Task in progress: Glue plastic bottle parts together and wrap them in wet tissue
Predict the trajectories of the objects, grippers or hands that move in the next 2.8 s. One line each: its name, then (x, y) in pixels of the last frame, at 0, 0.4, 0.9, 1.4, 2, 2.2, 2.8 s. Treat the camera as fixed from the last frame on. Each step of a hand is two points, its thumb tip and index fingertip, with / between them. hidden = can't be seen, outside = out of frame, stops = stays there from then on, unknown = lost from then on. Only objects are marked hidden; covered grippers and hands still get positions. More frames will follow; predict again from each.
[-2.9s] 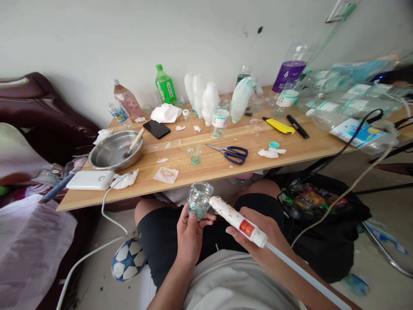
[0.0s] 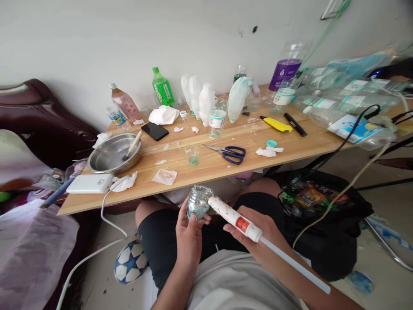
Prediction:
left hand: (195, 213)/(190, 198) (194, 211)/(194, 200) (190, 211)/(199, 207) (189, 211)/(200, 208) (189, 212)/(202, 211) stops

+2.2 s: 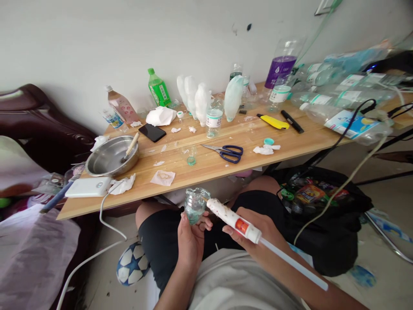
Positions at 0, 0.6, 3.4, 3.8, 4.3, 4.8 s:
white hot glue gun: (234, 220) (234, 222) (291, 120) (269, 113) (262, 119) (259, 123)
ribbed clear bottle top: (196, 205) (196, 205) (132, 202) (123, 198) (130, 200) (139, 192)
left hand: (185, 212)/(200, 212) (185, 212)/(201, 212) (125, 216)/(134, 206) (126, 212)/(117, 198) (131, 215)/(121, 200) unknown
right hand: (225, 225)/(245, 236) (226, 226)/(239, 235) (282, 125)/(287, 134) (262, 117)/(266, 120) (258, 125)/(264, 129) (264, 132)/(267, 131)

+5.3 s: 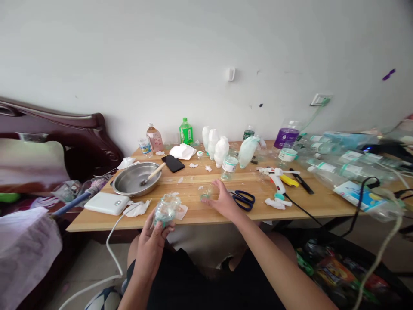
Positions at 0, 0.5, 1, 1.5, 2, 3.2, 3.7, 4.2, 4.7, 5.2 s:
ribbed clear bottle top: (166, 211) (170, 217) (183, 229) (187, 234) (189, 239) (189, 246) (189, 248) (190, 250) stops
smooth clear bottle top: (206, 193) (213, 222) (217, 234) (215, 235) (216, 237) (215, 245) (217, 247) (218, 249) stops
left hand: (160, 220)/(158, 208) (160, 224)/(164, 208) (174, 233)/(175, 218) (182, 237)/(183, 219) (188, 242)/(188, 226) (195, 260)/(191, 231) (197, 258)/(193, 234) (201, 268)/(194, 237) (203, 272)/(196, 238) (204, 274)/(197, 239)
right hand: (203, 199)/(211, 180) (204, 231)/(204, 205) (210, 245)/(212, 221) (207, 248)/(211, 225) (209, 246)/(212, 225) (209, 254)/(211, 233) (211, 256)/(214, 236) (212, 259)/(214, 239) (214, 262)/(215, 241) (215, 259)/(215, 245)

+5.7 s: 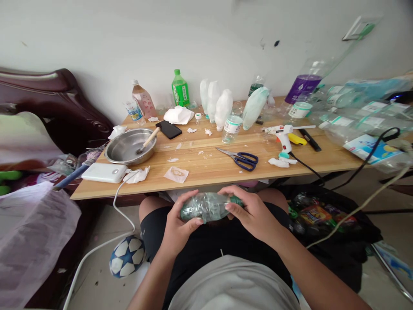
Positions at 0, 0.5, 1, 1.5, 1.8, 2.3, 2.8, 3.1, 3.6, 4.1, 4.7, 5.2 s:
ribbed clear bottle top: (195, 208) (198, 213) (199, 216) (199, 217) (199, 222) (198, 221) (201, 215) (202, 218) (201, 219) (202, 218) (202, 217) (201, 213)
smooth clear bottle top: (221, 205) (221, 207) (222, 209) (223, 212) (224, 216) (225, 215) (225, 209) (225, 211) (225, 213) (226, 211) (226, 210) (226, 203)
left hand: (204, 220)/(197, 194) (202, 209)/(200, 200) (203, 207)/(204, 204) (212, 234)/(204, 202) (215, 240)/(202, 206) (216, 237)/(204, 207) (203, 224)/(202, 201) (206, 230)/(202, 204) (210, 238)/(202, 210) (205, 228)/(206, 220) (212, 235)/(204, 207) (205, 229)/(199, 210)
right hand: (224, 203)/(219, 197) (231, 193)/(220, 200) (229, 195)/(219, 202) (231, 202)/(220, 199) (233, 195)/(222, 208) (236, 198)/(221, 206) (235, 195)/(224, 198) (235, 193)/(224, 202) (235, 194)/(223, 202) (235, 191)/(225, 201) (236, 191)/(225, 200) (240, 207)/(230, 179)

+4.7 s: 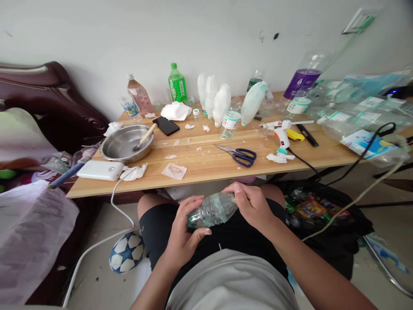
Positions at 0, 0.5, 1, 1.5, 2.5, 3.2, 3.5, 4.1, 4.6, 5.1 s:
ribbed clear bottle top: (200, 214) (199, 210) (200, 220) (200, 220) (200, 217) (201, 213) (206, 220) (211, 220) (174, 202) (169, 198)
smooth clear bottle top: (224, 206) (224, 199) (225, 215) (227, 215) (227, 213) (229, 208) (237, 217) (242, 221) (193, 189) (194, 190)
left hand: (210, 231)/(202, 204) (203, 225)/(197, 206) (195, 229)/(203, 226) (200, 231)/(200, 222) (203, 227)/(201, 202) (202, 226)/(198, 201) (210, 237)/(207, 208) (213, 235)/(212, 209) (168, 206)/(169, 190) (168, 204)/(161, 190)
right hand: (234, 187)/(223, 196) (238, 202)/(228, 175) (230, 221)/(218, 211) (232, 220)/(221, 211) (229, 228)/(219, 201) (243, 210)/(239, 209) (246, 224)/(225, 220) (264, 236)/(235, 225) (264, 179)/(258, 178) (244, 172)/(240, 165)

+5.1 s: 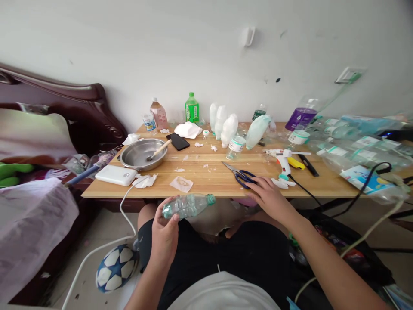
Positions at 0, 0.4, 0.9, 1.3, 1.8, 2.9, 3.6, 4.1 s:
ribbed clear bottle top: (178, 208) (181, 213) (180, 212) (174, 211) (178, 213) (196, 224) (196, 228) (196, 229)
smooth clear bottle top: (201, 202) (201, 229) (204, 222) (198, 216) (202, 220) (221, 238) (223, 242) (222, 243)
blue-handled scissors: (240, 175) (253, 177) (269, 178) (266, 243) (263, 241) (248, 253) (249, 258) (250, 258)
left hand: (177, 212)/(171, 199) (171, 207)/(173, 193) (172, 208)/(177, 200) (166, 208)/(169, 199) (170, 209)/(173, 202) (191, 218)/(192, 210) (195, 225)/(193, 215) (195, 224)/(192, 215)
right hand: (248, 192)/(245, 185) (259, 186)/(257, 182) (279, 184)/(284, 185) (282, 247)/(286, 239) (275, 242)/(278, 237) (259, 250)/(260, 252) (259, 257)/(260, 257) (260, 257)/(261, 259)

